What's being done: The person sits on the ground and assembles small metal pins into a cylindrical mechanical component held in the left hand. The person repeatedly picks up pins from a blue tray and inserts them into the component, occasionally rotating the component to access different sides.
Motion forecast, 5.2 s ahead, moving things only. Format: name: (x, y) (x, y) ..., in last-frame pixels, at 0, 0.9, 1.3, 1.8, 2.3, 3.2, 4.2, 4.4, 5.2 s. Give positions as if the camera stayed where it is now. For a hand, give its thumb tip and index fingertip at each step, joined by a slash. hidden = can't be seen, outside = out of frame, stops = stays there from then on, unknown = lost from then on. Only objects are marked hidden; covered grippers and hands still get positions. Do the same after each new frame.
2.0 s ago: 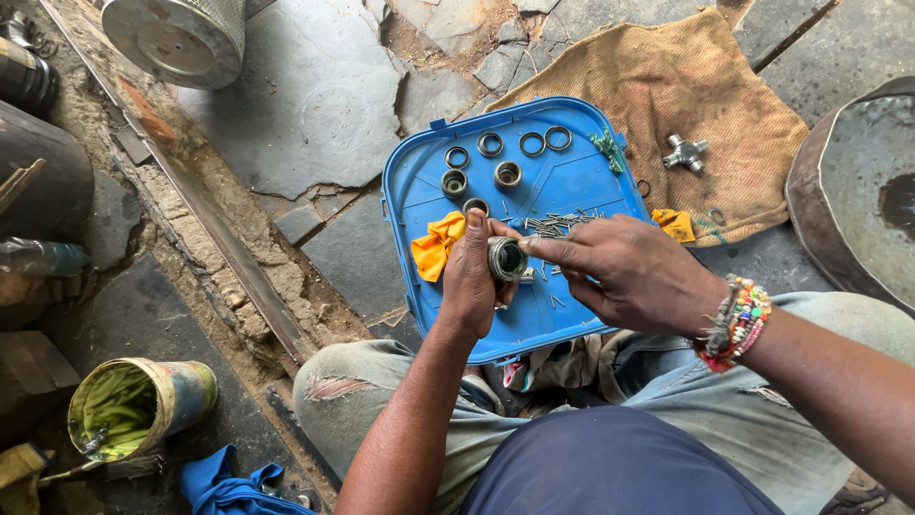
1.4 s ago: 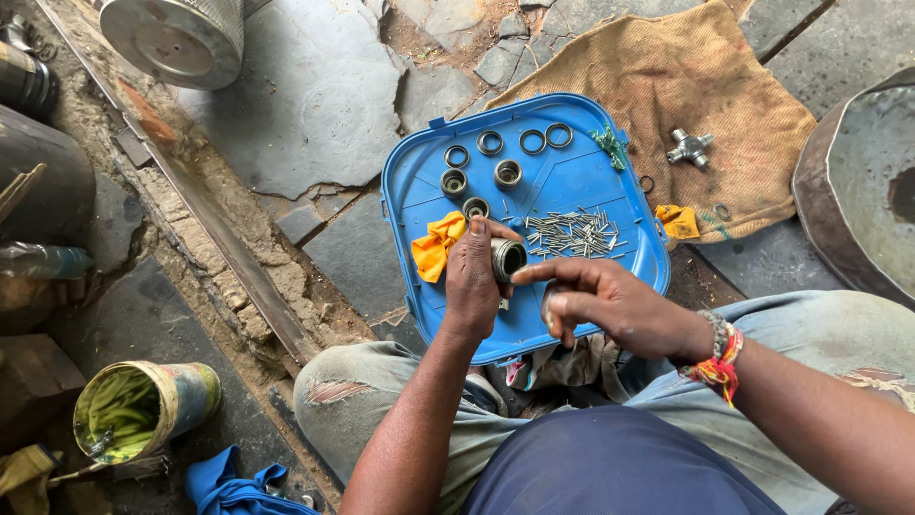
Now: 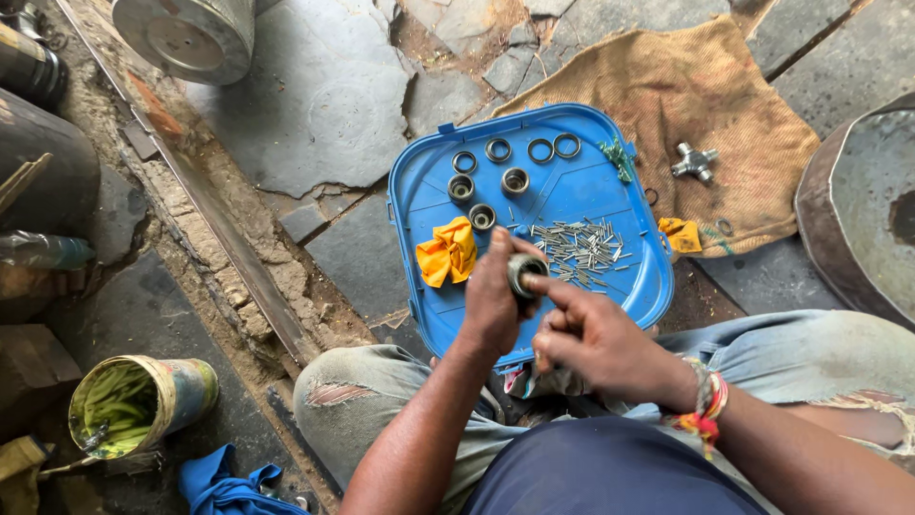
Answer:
steel bearing cup: (526, 276) (474, 249) (478, 240) (507, 245) (550, 197) stops
dark metal seal ring: (566, 146) (566, 146) (566, 146) (566, 146) (566, 146) (548, 157) (529, 234) (529, 236) (523, 239)
left hand: (495, 231)/(538, 259) (437, 216)/(480, 234) (440, 215)/(478, 224) (469, 217)/(517, 232) (447, 222)/(487, 227) (451, 222)/(491, 227) (519, 235)/(523, 224) (521, 235)/(523, 225) (521, 239)/(519, 234)
right hand: (540, 341)/(520, 285) (578, 209)/(578, 196) (574, 202)/(576, 169) (507, 271)/(516, 177) (541, 210)/(564, 154) (550, 175)/(538, 140) (554, 228)/(542, 205) (551, 230)/(541, 209) (546, 234)/(537, 210)

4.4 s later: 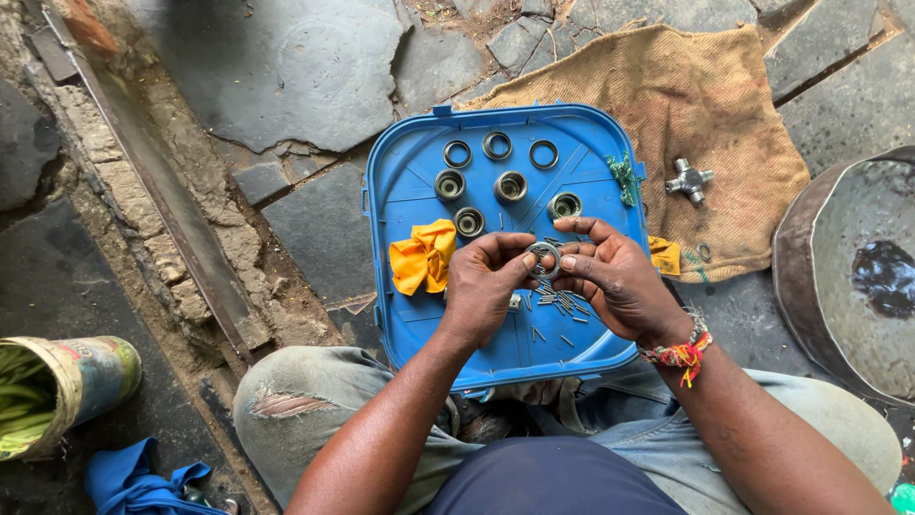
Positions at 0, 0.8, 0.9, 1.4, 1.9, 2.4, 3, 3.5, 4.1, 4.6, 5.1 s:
steel bearing cup: (510, 187) (510, 187) (510, 187) (510, 187) (510, 187) (510, 187) (510, 187) (514, 190) (511, 235) (468, 243) (497, 259)
dark metal seal ring: (543, 260) (538, 265) (538, 265) (540, 261) (542, 261) (553, 211) (565, 156) stops
left hand: (533, 255)/(535, 242) (531, 258)/(530, 250) (532, 259)/(531, 252) (532, 256)/(530, 247) (533, 260)/(529, 247) (512, 238)/(508, 230) (506, 238)/(504, 229) (463, 221)/(477, 221) (481, 222)/(516, 243) (442, 214)/(479, 246) (478, 227)/(506, 259)
right hand: (569, 258)/(558, 227) (564, 263)/(554, 228) (562, 264)/(554, 228) (567, 255)/(564, 218) (562, 257)/(562, 217) (578, 166)/(580, 115) (564, 161)/(568, 110) (506, 210)/(514, 141) (501, 262)/(528, 174) (653, 250)/(653, 202) (629, 247)/(618, 201)

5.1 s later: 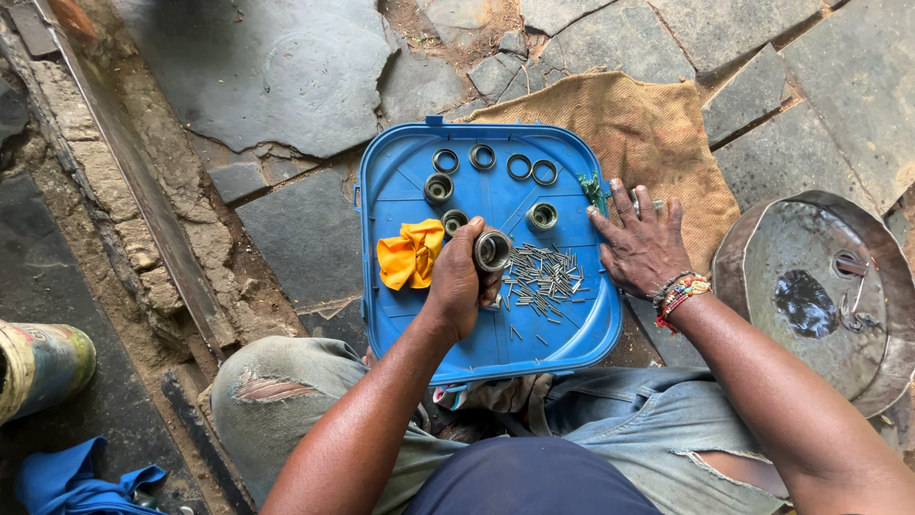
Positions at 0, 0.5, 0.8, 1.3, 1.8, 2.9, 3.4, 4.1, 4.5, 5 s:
steel bearing cup: (492, 250) (490, 252) (507, 255) (531, 260) (532, 271) (509, 247) (526, 253) (536, 264) (536, 266) (544, 263)
left hand: (474, 220)/(499, 251) (472, 222)/(494, 253) (492, 224)/(510, 259) (520, 225)/(524, 258) (527, 239)/(527, 265) (505, 250)/(511, 227) (518, 252)/(524, 226) (516, 224)/(532, 270) (529, 231)/(531, 272) (541, 250)/(545, 249)
right hand: (603, 253)/(592, 210) (608, 255)/(599, 228) (607, 265)/(590, 243) (565, 298)/(540, 264) (570, 311)/(546, 269) (634, 237)/(609, 211) (610, 235)/(590, 215) (592, 302)/(543, 267) (597, 314)/(567, 282) (572, 313)/(546, 264)

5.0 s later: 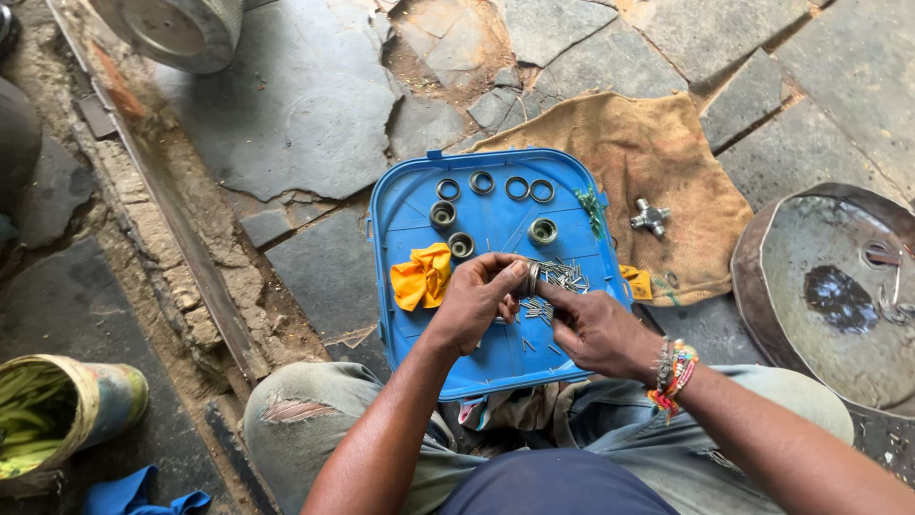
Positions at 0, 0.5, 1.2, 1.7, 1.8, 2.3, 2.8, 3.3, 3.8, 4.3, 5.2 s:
steel bearing cup: (525, 278) (538, 268) (516, 285) (523, 274) (521, 273) (529, 273) (518, 259) (512, 284) (514, 273) (465, 250) (479, 257)
left hand: (520, 266)/(526, 266) (537, 290)/(536, 252) (509, 244)/(511, 292) (510, 249)/(530, 262) (506, 245)/(525, 263) (521, 262)/(531, 256) (502, 246)/(517, 235) (505, 245)/(512, 294) (504, 248)/(513, 272) (442, 224)/(464, 252) (460, 231)/(477, 263)
right hand: (558, 323)/(528, 279) (617, 295)/(564, 280) (566, 321)/(529, 287) (556, 328)/(538, 284) (574, 316)/(555, 268) (549, 328)/(533, 274) (620, 292)/(566, 267) (562, 329)/(529, 293) (572, 321)/(544, 296) (584, 298)/(586, 260) (593, 281)/(585, 255)

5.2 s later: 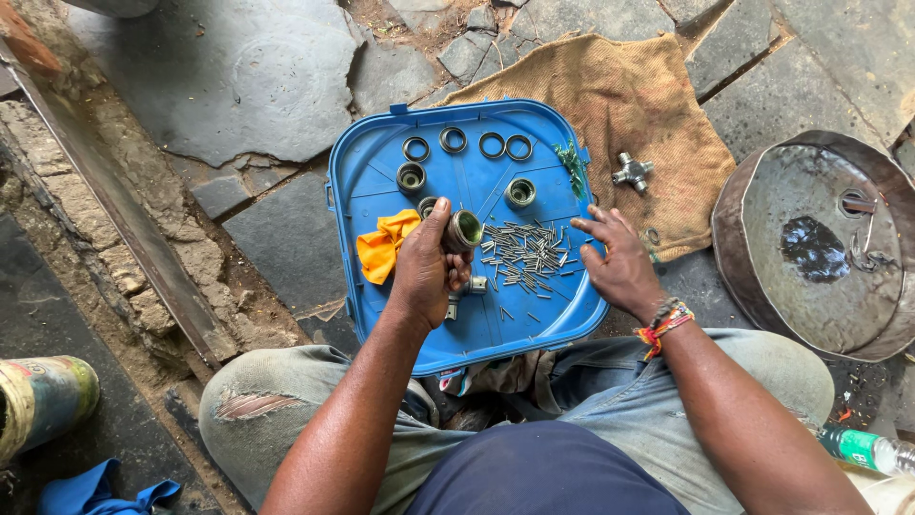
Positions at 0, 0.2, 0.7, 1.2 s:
steel bearing cup: (463, 230) (473, 238) (480, 244) (486, 245)
left hand: (441, 201)/(461, 236) (450, 207)/(471, 242) (463, 214)/(481, 244) (468, 215)/(485, 245)
right hand: (584, 248)/(576, 220) (590, 245)/(577, 222) (552, 275)/(571, 228) (587, 237)/(585, 218)

